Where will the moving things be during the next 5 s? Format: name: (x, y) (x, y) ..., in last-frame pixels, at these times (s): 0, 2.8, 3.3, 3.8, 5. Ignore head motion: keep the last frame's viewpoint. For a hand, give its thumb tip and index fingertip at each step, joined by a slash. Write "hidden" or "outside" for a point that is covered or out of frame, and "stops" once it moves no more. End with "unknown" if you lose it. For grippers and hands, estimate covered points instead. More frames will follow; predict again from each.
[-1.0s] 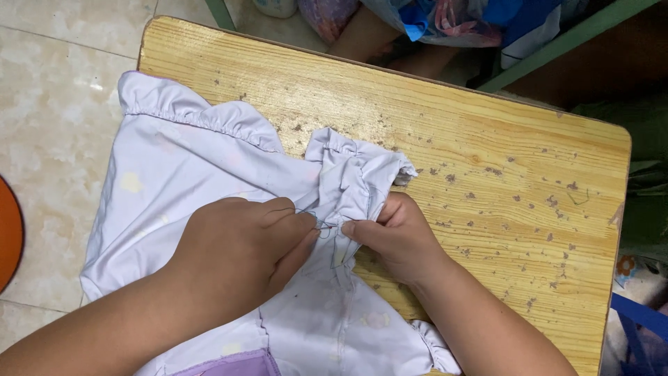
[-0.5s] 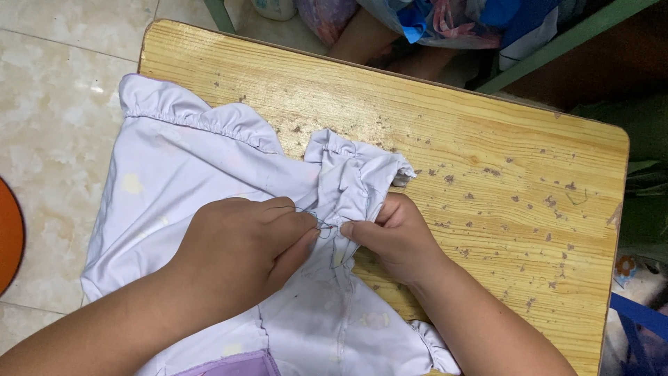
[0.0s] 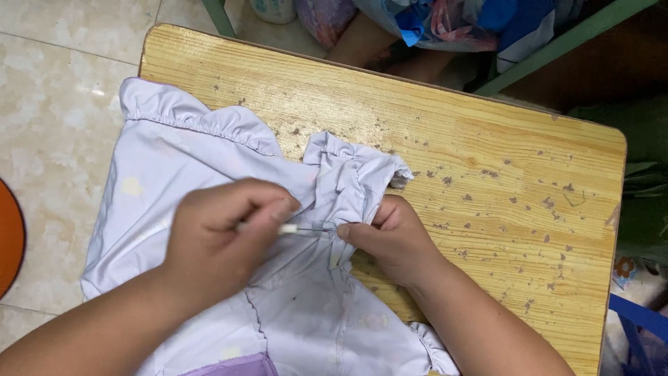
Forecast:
pale lavender child's dress with purple patch: (278, 261) (234, 259) (263, 261) (275, 261) (291, 287)
small white-handled seam ripper: (289, 229) hidden hidden hidden (398, 206)
left hand: (282, 206)/(291, 220) outside unknown
right hand: (337, 230)/(330, 227) (306, 254)/(341, 196) (410, 150)/(392, 165) (431, 130)/(402, 145) (398, 122)/(378, 150)

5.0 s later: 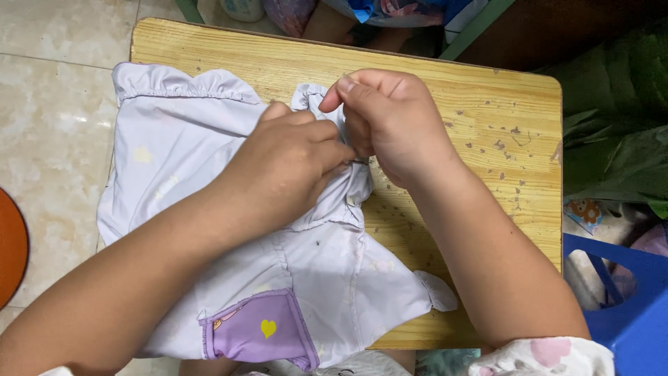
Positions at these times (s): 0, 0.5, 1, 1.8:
pale lavender child's dress with purple patch: (269, 236) (255, 194) (257, 199) (255, 229)
small white-handled seam ripper: (356, 161) (362, 160) (367, 160) (291, 149)
left hand: (346, 164)/(352, 164) (364, 160)/(361, 163) (370, 162)/(371, 154) (302, 153)/(307, 138)
right hand: (340, 82)/(328, 109) (360, 84)/(346, 99) (428, 43)/(404, 44) (366, 171)/(356, 173)

